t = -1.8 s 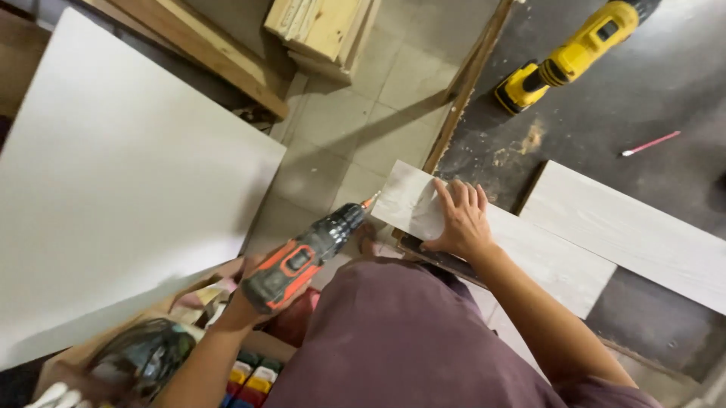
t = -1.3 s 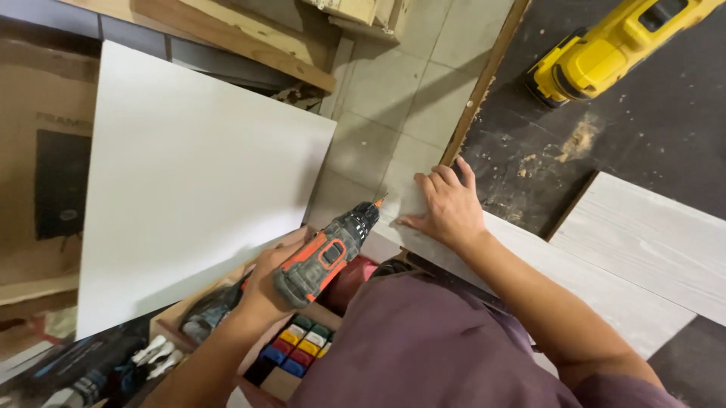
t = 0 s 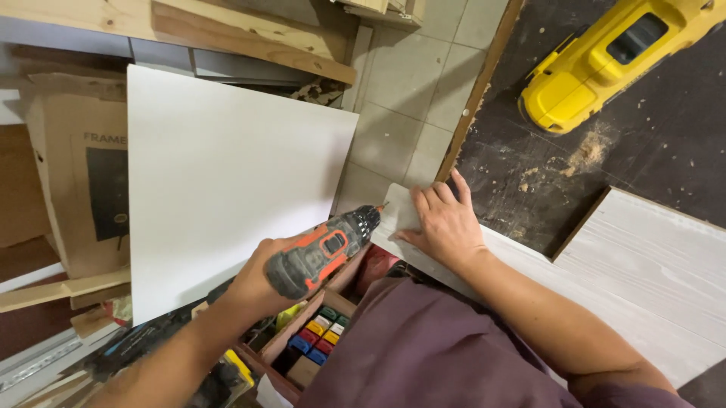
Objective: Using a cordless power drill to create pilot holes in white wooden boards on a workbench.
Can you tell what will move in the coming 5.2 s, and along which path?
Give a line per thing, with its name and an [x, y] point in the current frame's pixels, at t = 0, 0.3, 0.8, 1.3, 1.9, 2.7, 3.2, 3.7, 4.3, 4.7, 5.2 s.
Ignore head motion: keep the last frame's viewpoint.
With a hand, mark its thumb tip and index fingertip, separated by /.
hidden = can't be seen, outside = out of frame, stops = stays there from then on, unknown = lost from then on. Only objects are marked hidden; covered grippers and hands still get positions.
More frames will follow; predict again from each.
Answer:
orange and black cordless drill: [322, 254] [330, 245] [316, 248] [317, 248] [318, 251] [320, 256] [319, 260] [332, 247] [326, 255] [325, 257] [337, 233]
left hand: [330, 277]/[326, 261] [341, 269]/[337, 260] [321, 244]/[333, 245] [320, 222]/[330, 228] [316, 227]/[317, 221] [313, 242]/[315, 226] [312, 267]/[325, 255] [336, 251]/[348, 228] [326, 271]/[323, 277] [320, 236]/[319, 257] [345, 213]/[359, 183]

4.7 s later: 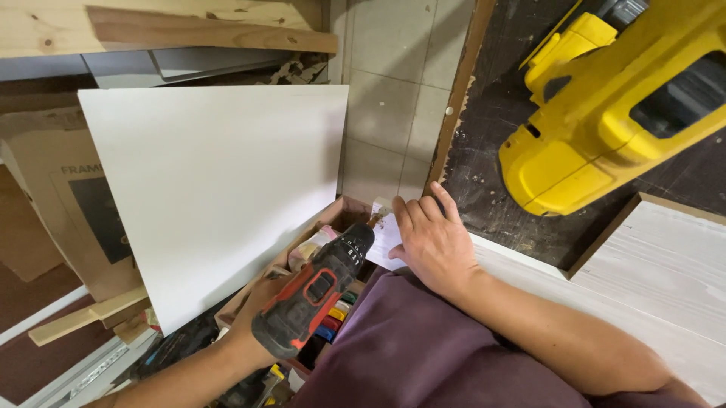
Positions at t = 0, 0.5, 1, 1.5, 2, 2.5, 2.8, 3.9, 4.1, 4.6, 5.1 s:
orange and black cordless drill: [312, 292] [308, 291] [292, 325] [298, 335] [303, 333] [308, 338] [308, 338] [309, 334] [310, 333] [312, 330] [315, 328]
left hand: [304, 268]/[304, 296] [311, 271]/[329, 221] [280, 330]/[296, 287] [301, 359]/[307, 352] [308, 351]/[316, 344] [301, 350]/[320, 319] [296, 350]/[313, 316] [305, 339]/[307, 342] [308, 338]/[304, 346] [310, 334]/[297, 347] [314, 333]/[300, 344]

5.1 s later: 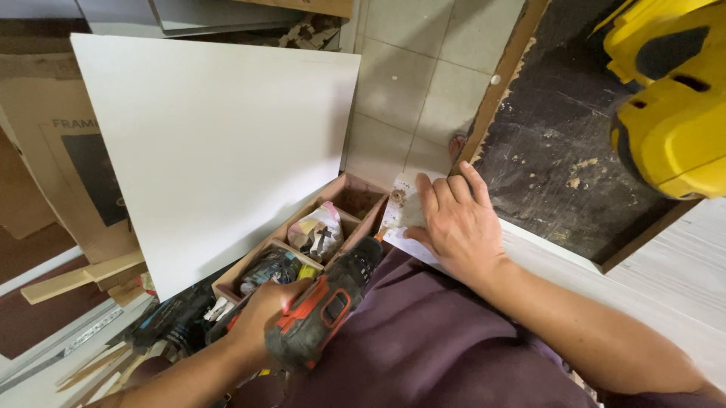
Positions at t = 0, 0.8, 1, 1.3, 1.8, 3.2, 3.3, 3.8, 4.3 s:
orange and black cordless drill: [326, 306] [328, 301] [328, 302] [328, 299] [304, 335] [274, 284] [269, 284] [263, 283] [286, 285]
white wooden board: [544, 266] [543, 266] [543, 266] [542, 265] [551, 266] outside outside [579, 307] [601, 250]
left hand: [324, 311]/[310, 321] [342, 321]/[342, 308] [343, 324]/[343, 303] [338, 315]/[340, 291] [295, 338]/[300, 321] [284, 308]/[285, 298] [279, 310]/[279, 293] [277, 307]/[275, 306] [296, 310]/[287, 274]
right hand: [404, 235]/[423, 175] [405, 235]/[423, 174] [404, 234]/[423, 174] [407, 237]/[423, 176] [402, 236]/[418, 175] outside outside outside outside

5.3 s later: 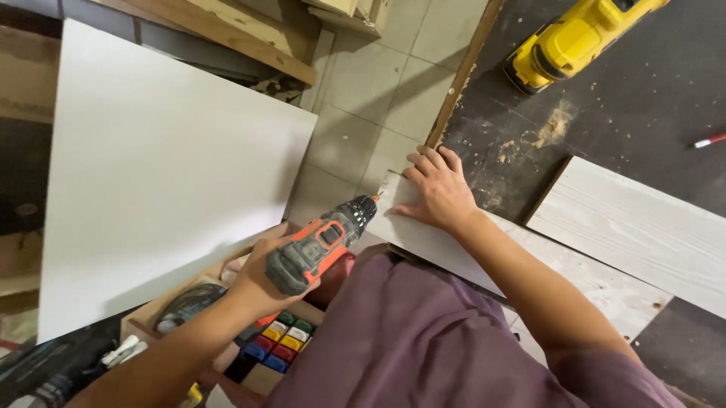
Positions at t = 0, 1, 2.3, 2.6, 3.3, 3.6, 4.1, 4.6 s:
orange and black cordless drill: [322, 245] [334, 229] [331, 216] [328, 227] [324, 239] [329, 237] [334, 235] [342, 230]
white wooden board: [520, 250] [518, 247] [501, 243] stops
left hand: [312, 287]/[312, 257] [329, 261]/[330, 236] [333, 191]/[337, 196] [335, 242]/[341, 217] [317, 232]/[333, 225] [322, 229]/[338, 225] [332, 239]/[339, 240] [347, 238]/[350, 230]

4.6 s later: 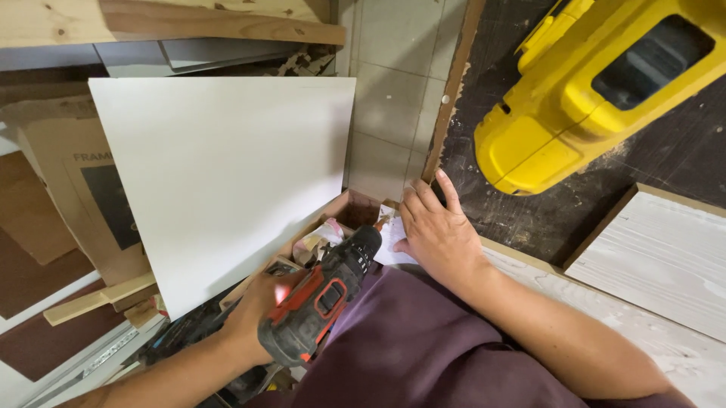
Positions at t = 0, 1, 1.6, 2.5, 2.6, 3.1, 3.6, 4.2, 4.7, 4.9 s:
orange and black cordless drill: [320, 299] [323, 295] [326, 292] [301, 337] [306, 335] [314, 335] stops
left hand: [325, 310]/[331, 296] [328, 296]/[317, 311] [327, 304]/[328, 302] [292, 324]/[299, 328] [305, 352]/[314, 342] [318, 347]/[316, 353] [317, 346]/[323, 340] [314, 347]/[320, 342] [314, 350]/[325, 332] [315, 348]/[325, 327]

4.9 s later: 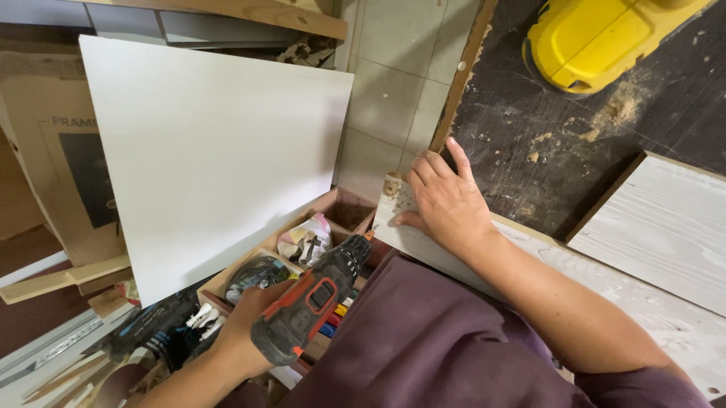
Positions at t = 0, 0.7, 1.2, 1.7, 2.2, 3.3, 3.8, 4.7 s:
orange and black cordless drill: [311, 300] [312, 298] [310, 305] [310, 303] [313, 307] [317, 301] [325, 301] [325, 293]
white wooden board: [538, 258] [533, 257] [531, 258] [529, 260] [527, 259] [524, 252] stops
left hand: [311, 313]/[321, 294] [303, 305]/[314, 287] [303, 304]/[311, 283] [311, 312]/[319, 294] [308, 311]/[311, 311] [318, 308]/[303, 312] [327, 307]/[331, 283] [323, 303]/[326, 302]

